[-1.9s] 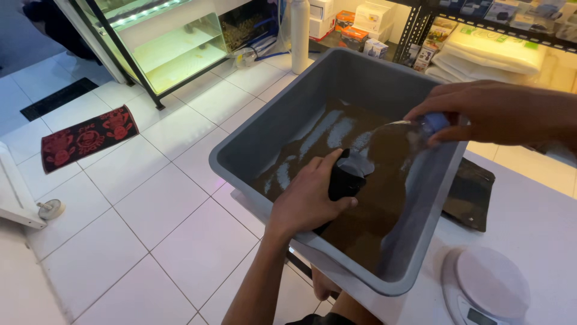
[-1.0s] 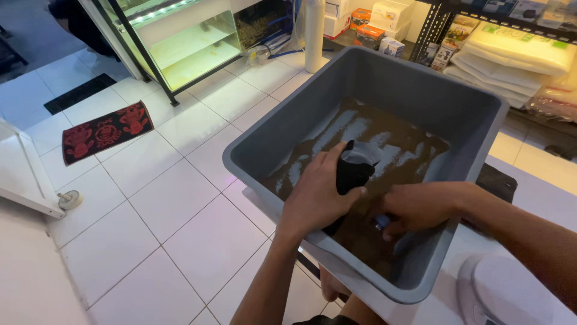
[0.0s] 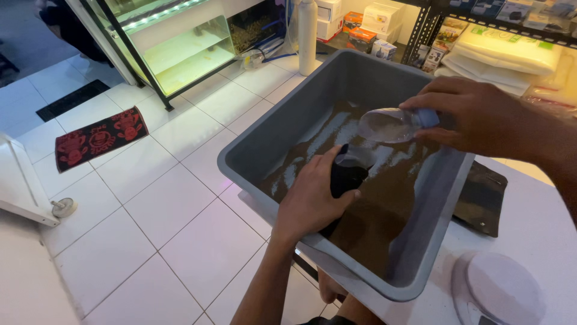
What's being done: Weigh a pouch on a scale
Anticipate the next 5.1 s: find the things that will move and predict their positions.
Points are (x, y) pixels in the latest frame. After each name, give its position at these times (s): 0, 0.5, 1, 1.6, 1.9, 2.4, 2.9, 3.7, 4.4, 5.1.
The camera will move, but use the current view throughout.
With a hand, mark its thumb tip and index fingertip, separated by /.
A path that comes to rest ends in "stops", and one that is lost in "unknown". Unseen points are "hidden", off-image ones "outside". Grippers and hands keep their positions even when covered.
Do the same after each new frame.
clear bottle scoop with blue cap: (397, 125) (360, 210) (422, 144) (405, 130) (380, 219) (421, 181) (388, 140) (370, 223) (398, 129) (369, 238)
left hand: (359, 193)/(341, 148) (353, 189)/(333, 142) (357, 192)/(339, 147) (359, 193)/(342, 147) (353, 193)/(337, 146) (358, 193)/(340, 148) (359, 194)/(342, 147) (352, 189)/(336, 145) (358, 191)/(342, 147) (358, 179)/(339, 137)
right hand: (423, 140)/(403, 107) (359, 223)/(363, 217) (439, 152)/(424, 137) (431, 144)/(409, 115) (390, 233)/(382, 222) (428, 181)/(413, 170) (417, 152)/(393, 122) (375, 238)/(371, 229) (422, 143)/(401, 116) (368, 207)/(376, 190)

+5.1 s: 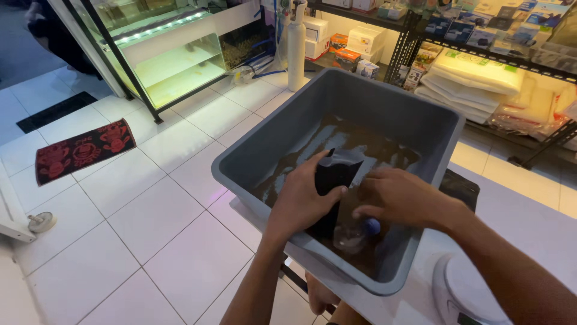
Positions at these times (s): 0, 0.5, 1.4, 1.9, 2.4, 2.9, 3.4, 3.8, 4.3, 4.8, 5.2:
black stand-up pouch: (332, 185) (362, 165) outside outside outside (567, 318) (505, 270) (507, 273) stops
left hand: (345, 185)/(327, 147) (372, 158)/(334, 122) outside outside outside (522, 321)/(536, 312) (467, 273)/(476, 262) (462, 267)/(467, 248) (469, 266)/(471, 249) (478, 272)/(479, 257) (481, 272)/(486, 265)
right hand: (354, 213)/(362, 198) (373, 182)/(385, 187) outside outside outside outside (516, 303)/(516, 293) (540, 320)/(544, 303) (536, 320)/(538, 305) (529, 316)/(531, 302) (532, 312)/(529, 301)

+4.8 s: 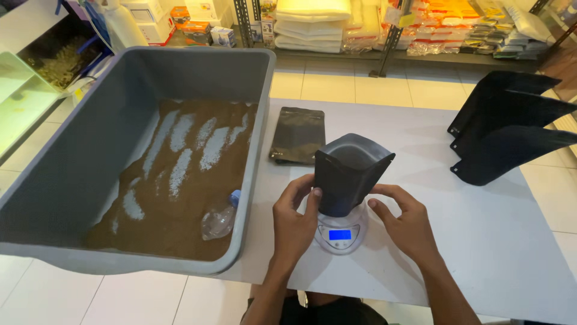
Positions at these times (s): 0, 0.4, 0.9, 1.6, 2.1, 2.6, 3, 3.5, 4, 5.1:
black stand-up pouch: (349, 176) (354, 178) (401, 192) (231, 115) (102, 151) (88, 170) (102, 169) (129, 166) (161, 169) (224, 119)
clear bottle scoop with blue cap: (219, 220) (219, 220) (219, 220) (219, 220) (219, 220) (229, 218) (204, 150) (234, 198) (204, 93) hidden
left hand: (317, 191)/(316, 176) (321, 188)/(323, 180) (361, 198)/(368, 191) (259, 154)/(103, 81) (114, 178)/(1, 118) (98, 183)/(0, 143) (101, 187)/(15, 141) (130, 189)/(63, 140) (160, 192)/(120, 139) (212, 155)/(83, 74)
right hand: (371, 202)/(370, 190) (371, 198)/(367, 190) (407, 210)/(409, 200) (268, 162)/(287, 179) (231, 180)/(225, 182) (242, 214)/(237, 208) (228, 143)/(212, 136) (240, 210)/(233, 206) (225, 94)/(212, 78) (250, 170)/(253, 159)

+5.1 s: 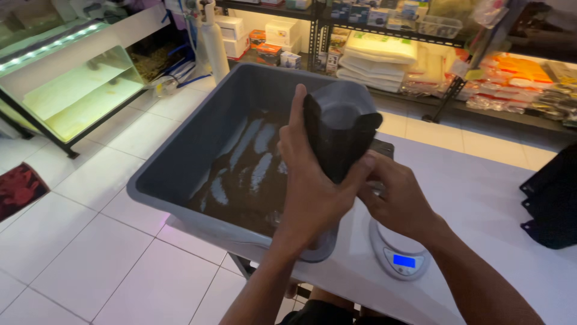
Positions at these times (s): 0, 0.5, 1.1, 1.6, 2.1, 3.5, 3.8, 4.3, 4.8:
black stand-up pouch: (341, 135) (445, 190) (433, 211) (433, 210) (432, 210) (387, 186) (384, 185) (385, 186) (414, 195)
left hand: (372, 160)/(293, 87) (419, 190)/(424, 158) (411, 207)/(402, 170) (398, 212)/(381, 172) (409, 208)/(409, 204) (361, 206)/(350, 185) (359, 205)/(352, 185) (364, 206)/(348, 182) (388, 198)/(393, 179)
right hand: (349, 181)/(352, 173) (452, 211)/(452, 210) (436, 233)/(442, 220) (439, 245)/(444, 230) (440, 235)/(443, 231) (421, 221)/(455, 162) (419, 219)/(449, 157) (420, 221)/(452, 176) (406, 235)/(428, 206)

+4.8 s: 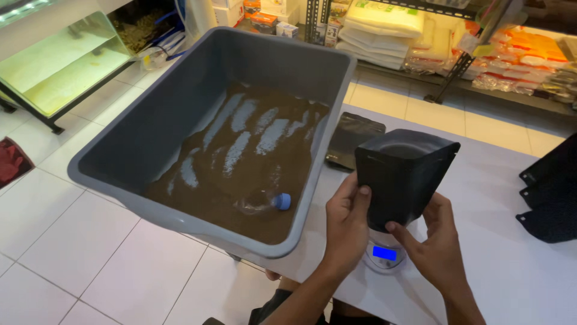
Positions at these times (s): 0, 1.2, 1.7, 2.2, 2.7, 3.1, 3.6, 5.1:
black stand-up pouch: (400, 181) (416, 195) (403, 191) (364, 173) (356, 171) (352, 168) (380, 178) (418, 190)
left hand: (367, 185)/(376, 163) (385, 191)/(384, 166) (375, 190)/(388, 193) (333, 194)/(337, 166) (335, 193)/(337, 172) (330, 192)/(328, 167) (351, 185)/(363, 168) (386, 194)/(381, 165)
right hand: (390, 224)/(417, 193) (404, 234)/(425, 202) (394, 238)/(426, 198) (399, 230)/(454, 183) (400, 203)/(436, 145) (398, 203)/(431, 148) (389, 226)/(415, 186) (426, 217)/(439, 195)

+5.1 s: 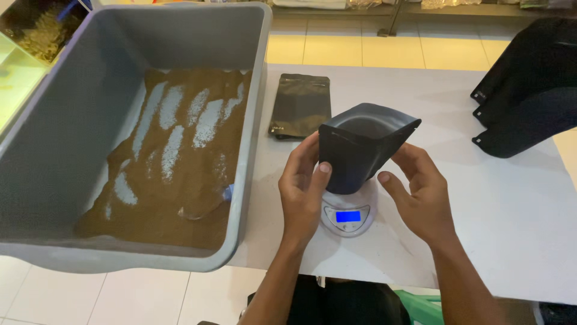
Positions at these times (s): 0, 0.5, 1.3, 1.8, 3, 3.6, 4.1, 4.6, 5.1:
black stand-up pouch: (361, 150) (402, 162) (452, 227) (458, 231) (462, 237) (463, 237) (454, 231) (502, 198) (552, 150)
left hand: (328, 164)/(318, 131) (364, 160)/(361, 157) (422, 201)/(426, 198) (473, 222)/(479, 212) (459, 223)/(467, 214) (452, 217)/(458, 210) (456, 252)/(448, 184) (489, 220)/(478, 185) (527, 174)/(506, 137)
right hand: (378, 173)/(387, 146) (424, 173)/(425, 164) (487, 223)/(486, 216) (467, 223)/(480, 213) (496, 233)/(509, 228) (503, 235)/(512, 229) (455, 255)/(492, 204) (492, 225)/(538, 189) (541, 178)/(567, 153)

